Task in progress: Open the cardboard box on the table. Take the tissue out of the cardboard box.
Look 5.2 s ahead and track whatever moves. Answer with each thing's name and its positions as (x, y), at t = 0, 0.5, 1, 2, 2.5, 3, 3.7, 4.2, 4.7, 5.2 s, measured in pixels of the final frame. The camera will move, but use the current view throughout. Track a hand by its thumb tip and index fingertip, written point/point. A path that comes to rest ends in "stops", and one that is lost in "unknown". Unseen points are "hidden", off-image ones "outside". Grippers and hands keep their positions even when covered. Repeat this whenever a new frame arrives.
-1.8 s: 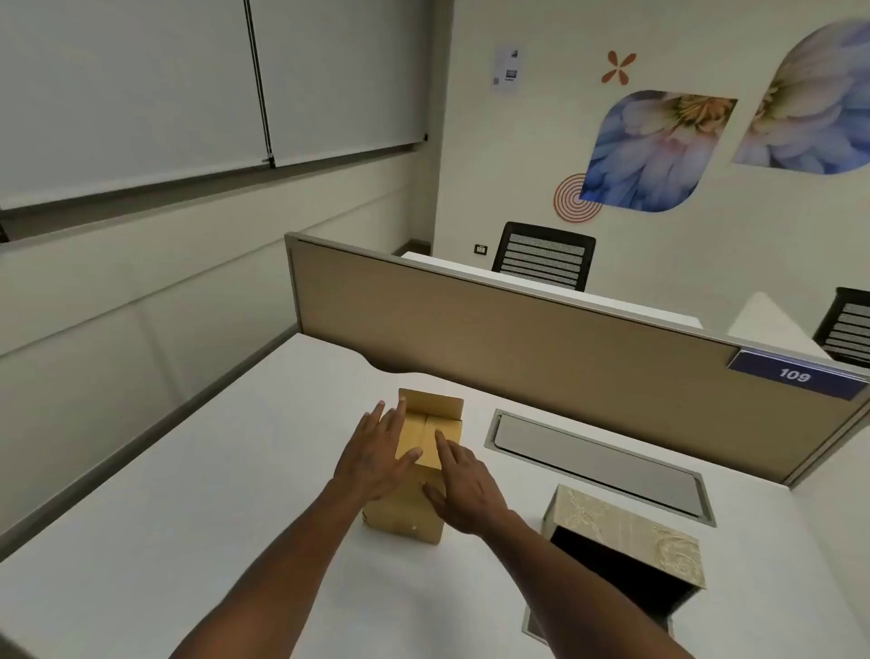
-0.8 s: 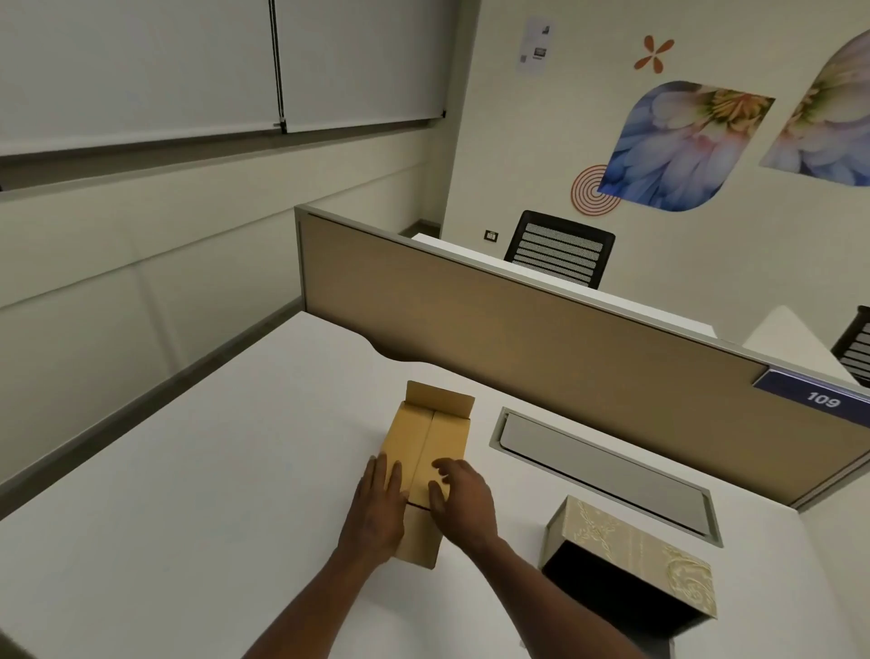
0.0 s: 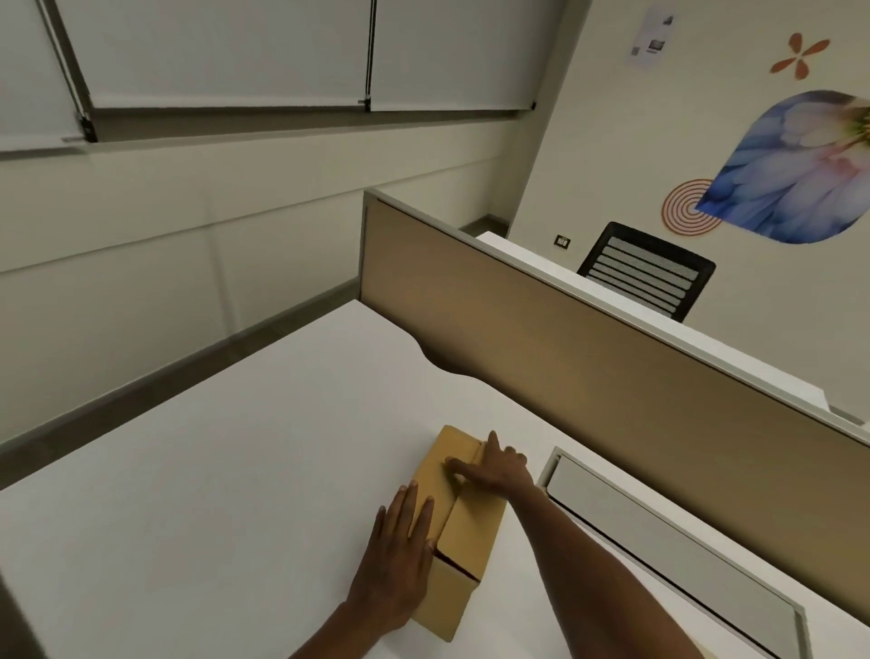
brown cardboard box: (454, 519) (458, 517) (462, 528) (460, 527) (460, 528) (458, 526) (464, 532) (476, 537) (450, 496) (450, 496)
stack of white tissues: hidden (456, 476) (456, 476) (444, 472) (442, 469) (439, 466) (444, 478) (467, 486) (519, 558) outside
left hand: (434, 544)/(425, 520) (454, 513)/(434, 474) (374, 482)/(372, 450) (408, 503)/(397, 481) (412, 509)/(400, 488) (408, 507)/(400, 487) (411, 508)/(399, 484) (416, 495)/(402, 478) (488, 438)/(501, 469) (508, 491)/(533, 530)
right hand: (447, 461)/(491, 434) (487, 457)/(502, 428) (539, 490)/(568, 488) (442, 474)/(458, 501) (443, 465)/(454, 499) (427, 469)/(451, 496) (433, 480)/(451, 495) (458, 471)/(476, 480) (497, 478)/(484, 480) (539, 542)/(525, 530)

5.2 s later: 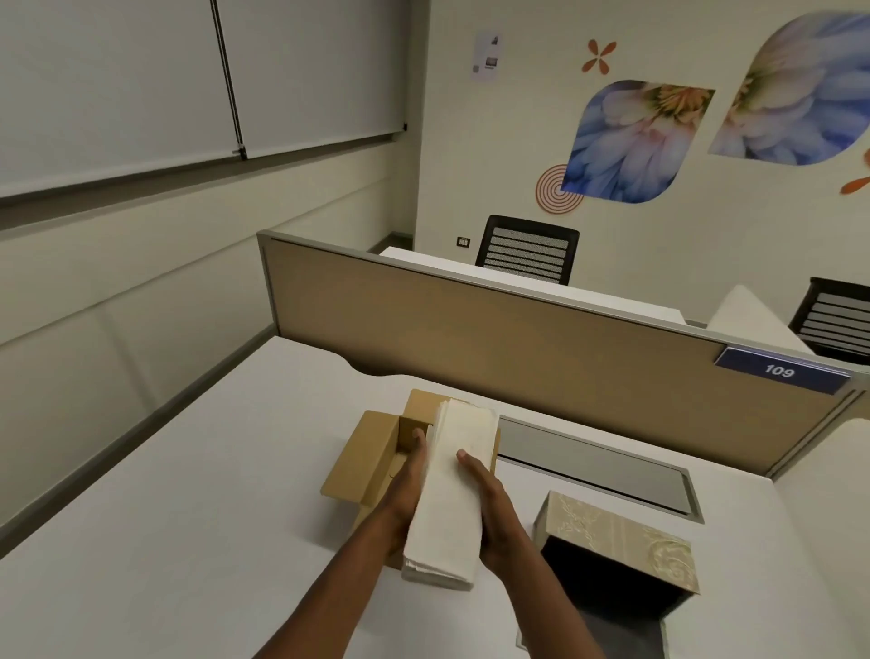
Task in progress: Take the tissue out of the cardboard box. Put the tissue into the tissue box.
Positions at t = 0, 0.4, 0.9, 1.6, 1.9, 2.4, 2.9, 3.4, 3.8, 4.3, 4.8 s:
stack of white tissues: (450, 493) (478, 524) (527, 568) outside outside outside (610, 629) (608, 624) stops
left hand: (425, 434)/(457, 462) (444, 459)/(486, 486) (514, 512)/(530, 543) outside (581, 656)/outside (586, 639)/(562, 637) (596, 599)/(545, 580) (589, 577)/(543, 577) (573, 576)/(525, 569) (575, 581)/(524, 569) (575, 584)/(529, 569)
right hand: (453, 460)/(451, 465) (488, 489)/(480, 493) (541, 533)/(548, 529) (651, 631)/(632, 629) outside outside (663, 614)/(647, 626) (668, 626)/(665, 634) (670, 613)/(682, 631) (668, 617)/(676, 638) (662, 614)/(675, 633)

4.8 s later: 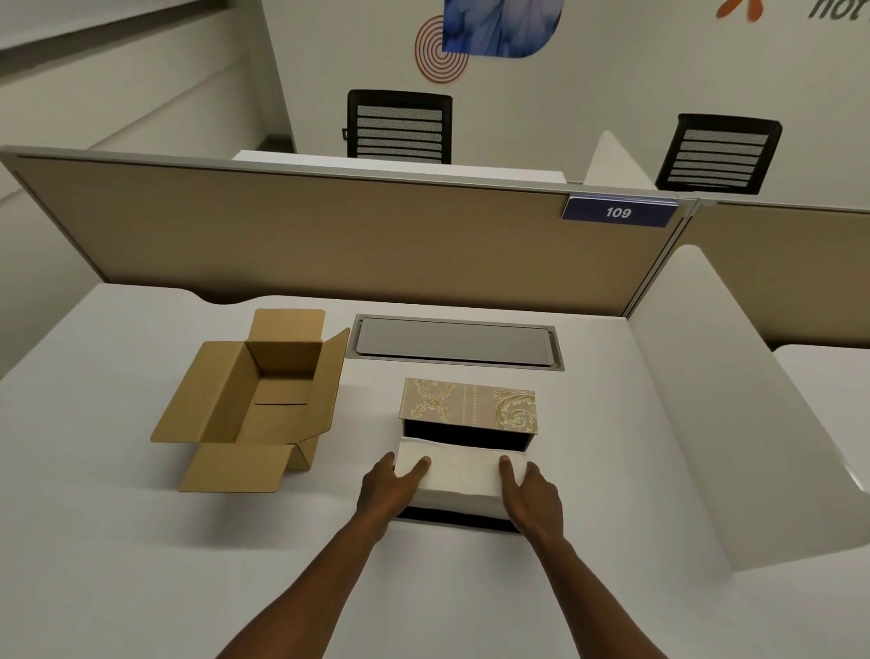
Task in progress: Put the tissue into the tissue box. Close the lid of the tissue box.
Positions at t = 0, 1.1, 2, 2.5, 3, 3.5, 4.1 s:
stack of white tissues: (462, 477) (464, 485) (469, 499) (469, 495) (460, 498) (464, 500) hidden
beige patterned tissue box: (468, 419) (465, 424) (463, 447) (465, 445) (464, 448) (464, 453) (463, 461)
left hand: (428, 457)/(397, 453) (484, 526)/(478, 462) (482, 532)/(467, 485) (472, 515)/(450, 478) (461, 503)/(457, 506) (455, 488)/(448, 493) (454, 479)/(456, 487)
right hand: (507, 460)/(525, 470) (461, 444)/(471, 394) (444, 456)/(461, 421) (440, 446)/(456, 428) (439, 454)/(454, 433) (440, 459)/(455, 435) (433, 468)/(459, 446)

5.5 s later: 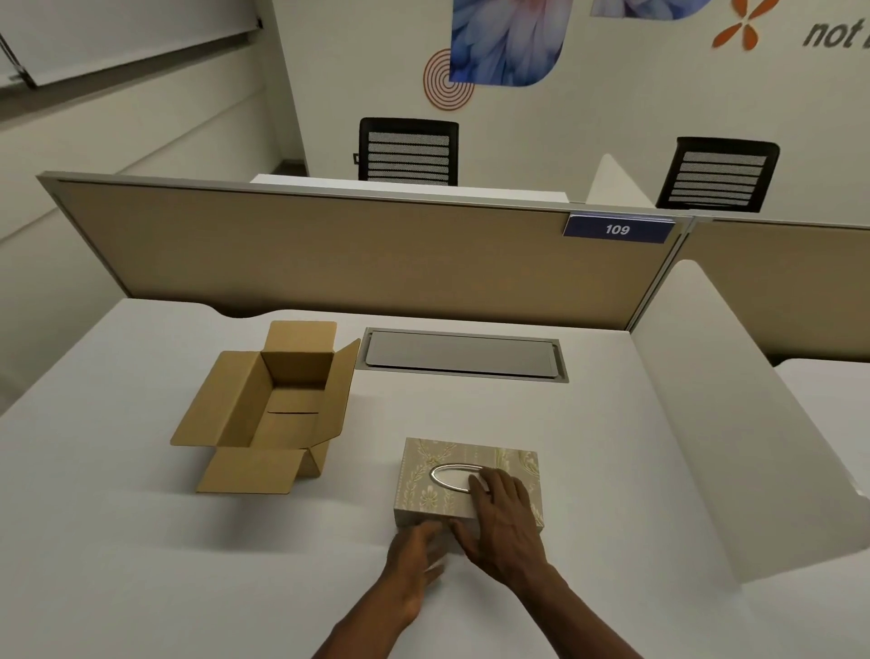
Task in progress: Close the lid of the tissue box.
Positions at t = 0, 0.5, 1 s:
left hand: (435, 526)/(437, 527) (414, 490)/(397, 479) (423, 491)/(412, 476)
right hand: (452, 524)/(475, 492) (479, 526)/(530, 472) (501, 526)/(541, 470)

